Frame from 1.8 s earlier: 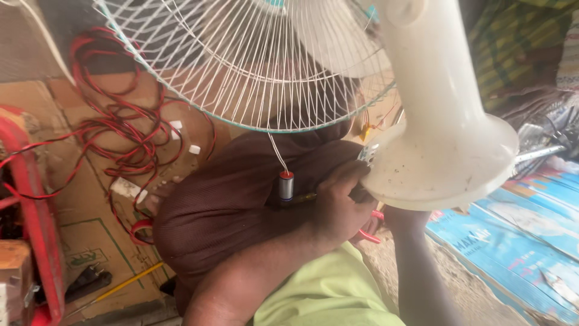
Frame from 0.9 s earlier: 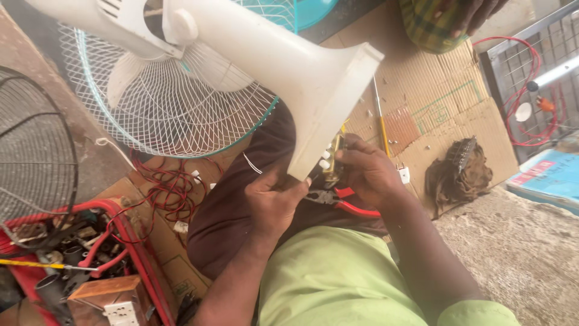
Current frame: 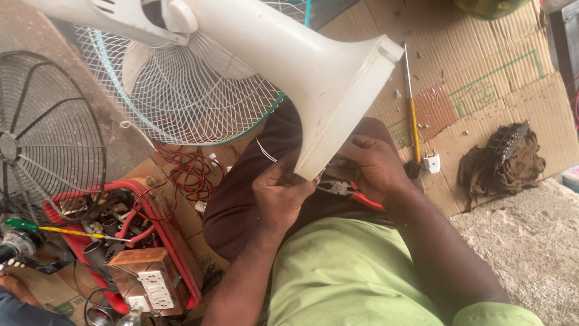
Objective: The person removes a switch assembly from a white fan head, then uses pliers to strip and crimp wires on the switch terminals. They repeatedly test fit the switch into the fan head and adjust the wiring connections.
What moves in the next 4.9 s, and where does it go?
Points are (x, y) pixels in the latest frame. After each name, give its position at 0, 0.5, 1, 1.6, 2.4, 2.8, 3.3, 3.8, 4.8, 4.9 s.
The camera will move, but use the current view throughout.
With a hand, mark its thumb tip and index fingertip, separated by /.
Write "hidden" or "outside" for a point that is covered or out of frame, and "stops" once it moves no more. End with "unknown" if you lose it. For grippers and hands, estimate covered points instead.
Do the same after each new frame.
switch assembly with four white buttons: (333, 163) (355, 168) (355, 196) (358, 155) hidden hidden hidden hidden hidden hidden
left hand: (315, 180)/(307, 151) (318, 187)/(300, 159) (342, 232)/(327, 205) (317, 195)/(292, 170) (325, 181)/(309, 144) stops
right hand: (339, 143)/(328, 141) (362, 181)/(363, 151) (366, 213)/(364, 172) (363, 158)/(364, 138) (344, 141)/(335, 137) (340, 140)/(330, 136) (336, 140)/(326, 135) (335, 141)/(327, 137) (338, 139)/(330, 133) (338, 139)/(330, 133)

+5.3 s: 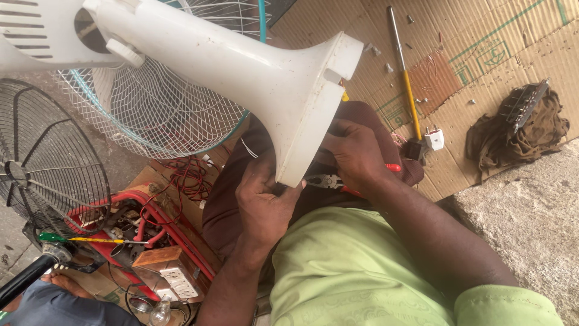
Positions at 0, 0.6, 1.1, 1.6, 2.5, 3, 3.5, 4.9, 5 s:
white fan with teal-rimmed grille: (192, 62) (193, 60) (191, 63) (192, 62) (198, 72) (198, 72) (198, 72) (190, 61) (190, 60)
switch assembly with four white buttons: hidden hidden hidden hidden (313, 198) (319, 217) (319, 213) hidden hidden
left hand: (302, 181)/(285, 149) (307, 180)/(289, 152) (317, 190)/(283, 150) (305, 170)/(293, 152) (325, 214)/(321, 180) (313, 219)/(332, 198) (312, 215)/(330, 194) (315, 184)/(285, 146) (316, 183)/(288, 148)
right hand: (315, 130)/(308, 126) (315, 129)/(312, 124) (314, 132)/(312, 120) (310, 133)/(318, 126) (344, 223)/(335, 197) (348, 219)/(336, 194) (346, 212)/(335, 188) (326, 121)/(315, 121) (325, 121)/(314, 122)

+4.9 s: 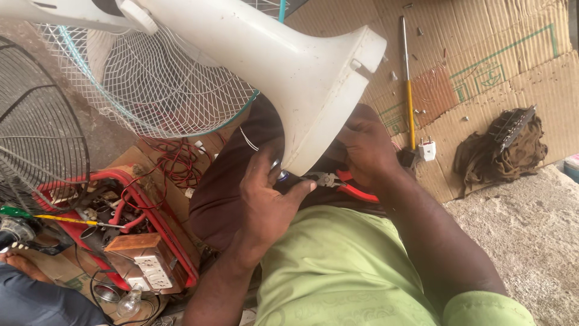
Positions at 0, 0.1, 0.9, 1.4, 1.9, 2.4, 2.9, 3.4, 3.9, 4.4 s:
white fan with teal-rimmed grille: (208, 38) (208, 38) (208, 35) (210, 32) (206, 36) (186, 42) (185, 41) (187, 43) (188, 42) (172, 13)
left hand: (313, 181)/(288, 141) (314, 181)/(290, 143) (307, 154)/(295, 133) (303, 159)/(294, 144) (298, 166)/(289, 147) (272, 183)/(267, 170) (274, 180)/(270, 169) (275, 181)/(271, 168) (276, 184)/(268, 169) (278, 177)/(269, 157)
right hand: (330, 120)/(318, 119) (329, 121)/(317, 120) (319, 124)/(311, 123) (326, 122)/(317, 124) (337, 102)/(325, 112) (328, 111)/(321, 115) (331, 110)/(319, 111) (324, 113)/(315, 115) stops

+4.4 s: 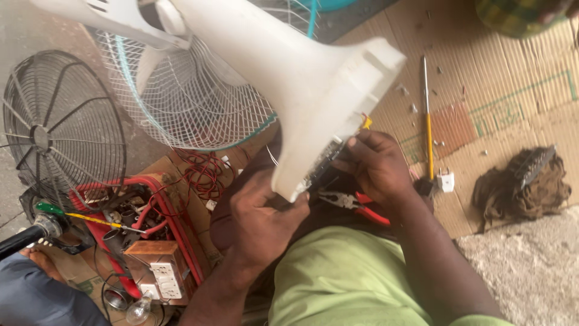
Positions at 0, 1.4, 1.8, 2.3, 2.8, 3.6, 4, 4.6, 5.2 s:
white fan with teal-rimmed grille: (237, 47) (241, 49) (243, 49) (243, 49) (240, 49) (245, 56) stops
left hand: (304, 194)/(298, 174) (317, 191)/(302, 159) (329, 180)/(300, 154) (333, 171)/(306, 146) (336, 167)/(308, 141) (332, 170)/(314, 143) (333, 185)/(310, 156) (334, 196)/(312, 159) (330, 196)/(311, 159)
right hand: (349, 137)/(341, 134) (356, 132)/(347, 118) (358, 131)/(349, 117) (355, 133)/(349, 118) (355, 129)/(347, 114) (350, 154)/(341, 143) (343, 151)/(328, 150) (346, 148)/(335, 143) (345, 153)/(333, 148)

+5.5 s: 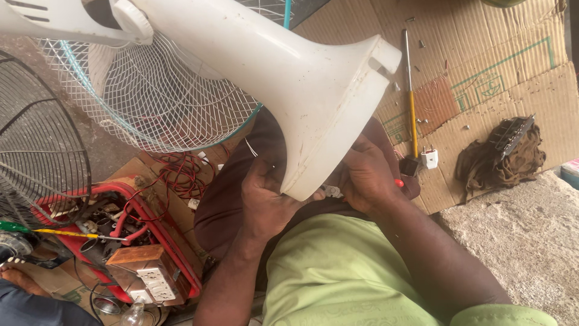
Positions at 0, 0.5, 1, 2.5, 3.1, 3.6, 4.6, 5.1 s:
white fan with teal-rimmed grille: (206, 45) (203, 48) (204, 48) (209, 50) (209, 51) (211, 52) (35, 82) (21, 76)
switch assembly with four white buttons: hidden hidden hidden hidden (357, 152) (446, 143) (429, 187) (429, 187)
red-handled combination pliers: (335, 192) (335, 192) (335, 192) (335, 192) (335, 192) (335, 192) (321, 275) outside
left hand: (316, 189)/(295, 153) (318, 195)/(298, 152) (318, 194)/(295, 147) (323, 179)/(303, 145) (317, 179)/(308, 150) (330, 190)/(312, 146) (135, 163)/(174, 102) (158, 156)/(194, 102)
right hand: (331, 144)/(322, 135) (329, 152)/(324, 135) (329, 146)/(320, 137) (333, 146)/(324, 134) (347, 166)/(346, 107) (445, 132)/(454, 120) (360, 214)/(361, 203) (347, 183)/(323, 160)

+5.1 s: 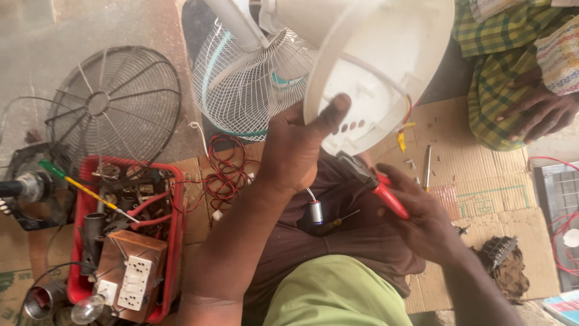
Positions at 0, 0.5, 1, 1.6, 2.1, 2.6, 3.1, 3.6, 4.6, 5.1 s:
white fan with teal-rimmed grille: (303, 50) (313, 75) (312, 88) (325, 88) (322, 85) (323, 84) (325, 88) (326, 83) (298, 56) (329, 78)
red-handled combination pliers: (375, 185) (391, 184) (394, 197) (380, 245) (395, 207) (394, 194) (406, 192) (385, 210) (386, 218) (385, 245)
left hand: (339, 103)/(348, 98) (362, 143)/(365, 114) (374, 157)/(372, 131) (389, 146)/(383, 118) (381, 142)/(381, 114) (385, 142)/(384, 114) (386, 149)/(385, 127) (390, 142)/(387, 110) (330, 88)/(334, 71) (368, 155)/(367, 133)
right hand: (383, 215)/(371, 191) (430, 212)/(406, 190) (423, 216)/(415, 210) (384, 263)/(383, 256) (401, 249)/(389, 213) (404, 234)/(391, 204) (432, 219)/(419, 207) (381, 248)/(378, 242) (387, 258)/(392, 257) (398, 289)/(406, 293)

